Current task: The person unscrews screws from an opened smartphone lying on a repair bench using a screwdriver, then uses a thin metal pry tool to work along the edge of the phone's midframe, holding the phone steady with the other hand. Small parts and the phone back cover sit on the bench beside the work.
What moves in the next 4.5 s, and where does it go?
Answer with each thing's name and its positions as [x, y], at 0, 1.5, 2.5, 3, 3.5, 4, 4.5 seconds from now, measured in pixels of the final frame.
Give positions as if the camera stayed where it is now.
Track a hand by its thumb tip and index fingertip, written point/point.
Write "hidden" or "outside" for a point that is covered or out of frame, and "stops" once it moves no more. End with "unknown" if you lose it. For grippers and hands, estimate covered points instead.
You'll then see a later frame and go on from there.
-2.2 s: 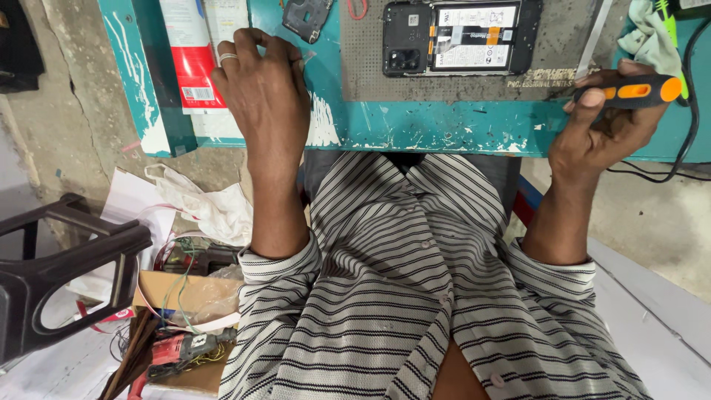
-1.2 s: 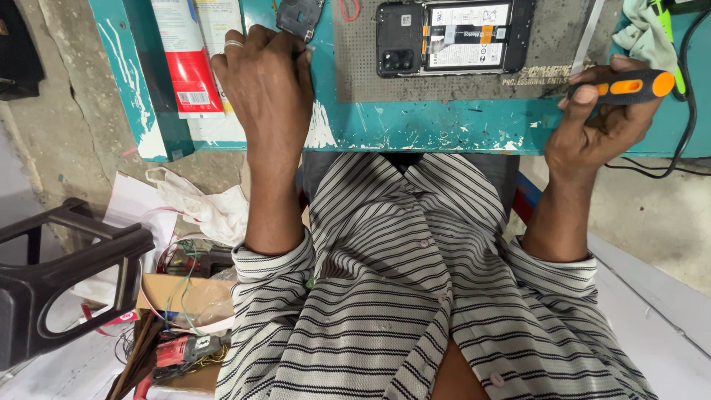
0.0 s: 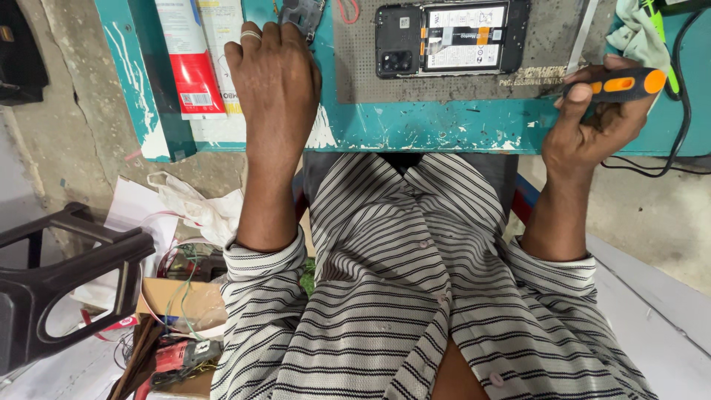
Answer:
black and orange screwdriver: [611, 86] [601, 86] [615, 96] [627, 74] [624, 28] [607, 20] outside
opened smartphone: [451, 40] [451, 40] [451, 40] [457, 31] [465, 25] stops
left hand: [299, 50]/[292, 50] outside [402, 40]/[370, 1] [431, 70]/outside [435, 62]/outside [436, 59]/outside [434, 62]/outside
right hand: [581, 84]/[610, 64] [571, 89]/[598, 66] [588, 90]/[618, 72] [604, 65]/[707, 61] [583, 28]/[709, 10] [565, 23]/outside [552, 3]/outside

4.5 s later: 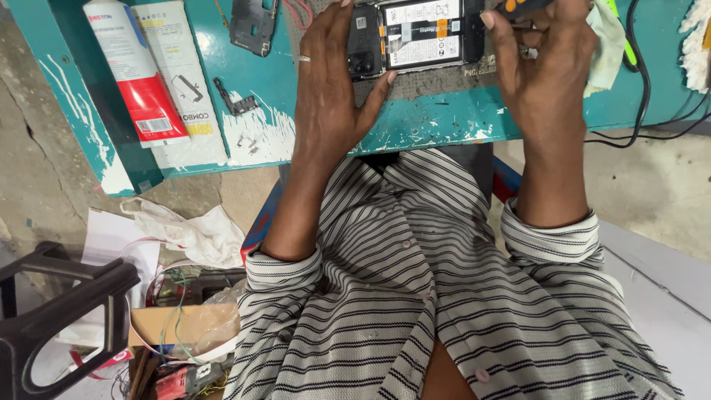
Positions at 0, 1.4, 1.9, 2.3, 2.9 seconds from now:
black and orange screwdriver: [520, 4] [537, 7] [547, 11] [556, 15] [569, 21]
left hand: [392, 72]/[345, 8] [395, 73]/[349, 10] [398, 78]/[351, 14] [398, 81]/[352, 20] [381, 76]/[329, 19]
right hand: [494, 11]/outside [515, 18]/outside [514, 19]/outside [504, 19]/outside [532, 26]/[630, 18]

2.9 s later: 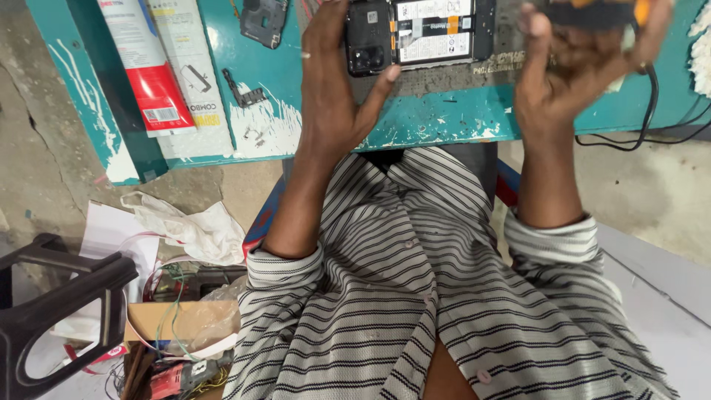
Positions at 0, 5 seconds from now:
black and orange screwdriver: [583, 12] [609, 5]
opened smartphone: [421, 31] [433, 3]
right hand: [544, 19]/[648, 7] [528, 27]/[636, 24]

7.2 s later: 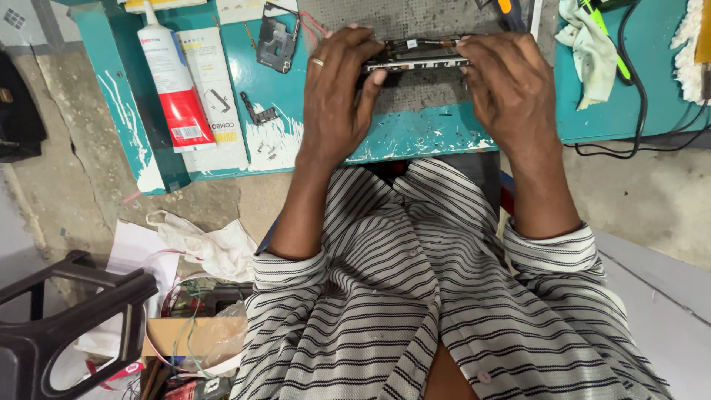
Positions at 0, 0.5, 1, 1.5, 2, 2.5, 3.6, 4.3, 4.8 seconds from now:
opened smartphone: [413, 57] [411, 68] [413, 64] [408, 65] [405, 69] stops
left hand: [387, 68]/[377, 43] [389, 86]/[390, 64] [391, 83]/[394, 63] [388, 77]/[390, 63] [387, 81]/[382, 70] [374, 88]/[373, 70] [398, 80]/[375, 75] [374, 71]/[370, 64] [390, 103]/[375, 74]
right hand: [475, 68]/[466, 49] [464, 75]/[463, 59] [462, 68]/[465, 50] [459, 68]/[460, 49] [446, 69]/[452, 53] [435, 77]/[440, 58] [446, 76]/[447, 58] [441, 70]/[450, 56] [441, 70]/[451, 58]

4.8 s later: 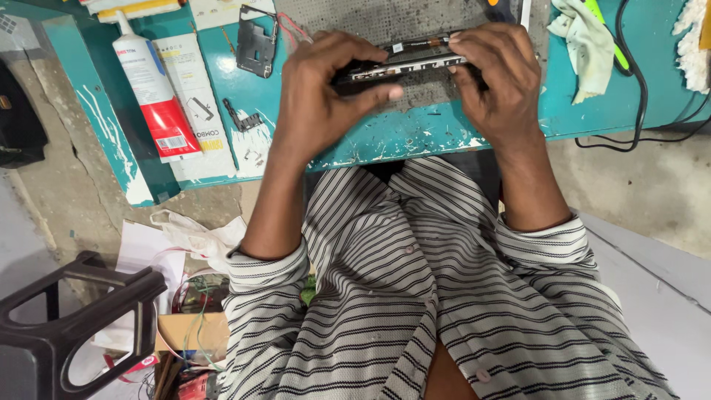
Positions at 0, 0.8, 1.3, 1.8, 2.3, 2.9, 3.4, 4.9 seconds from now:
opened smartphone: [404, 60] [406, 57] [425, 48] [433, 47] [426, 41] [435, 37] [431, 38] [430, 43]
left hand: [393, 95]/[377, 65] [385, 83]/[387, 71] [391, 71]/[389, 62] [402, 65]/[394, 60] [397, 57]/[387, 57] [399, 58]/[395, 48] stops
right hand: [446, 58]/[456, 44] [450, 57]/[458, 42] [514, 54]/[550, 26] unknown

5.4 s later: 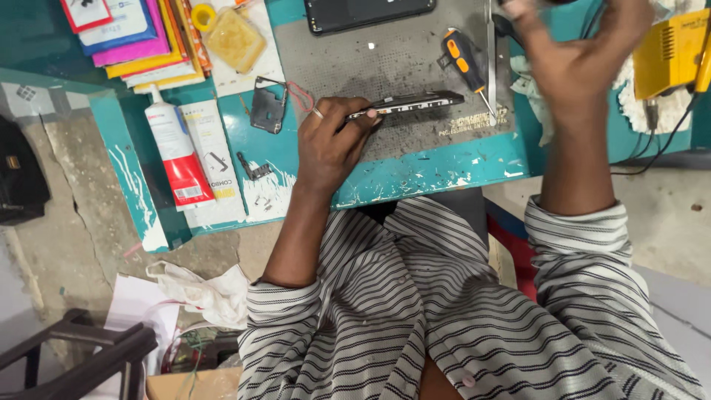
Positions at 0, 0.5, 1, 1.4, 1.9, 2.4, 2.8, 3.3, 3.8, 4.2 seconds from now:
thin metal pry tool: [491, 64] [491, 64] [491, 64] [498, 40] [534, 60] [537, 147] [571, 123] [506, 101] [499, 88] [496, 82]

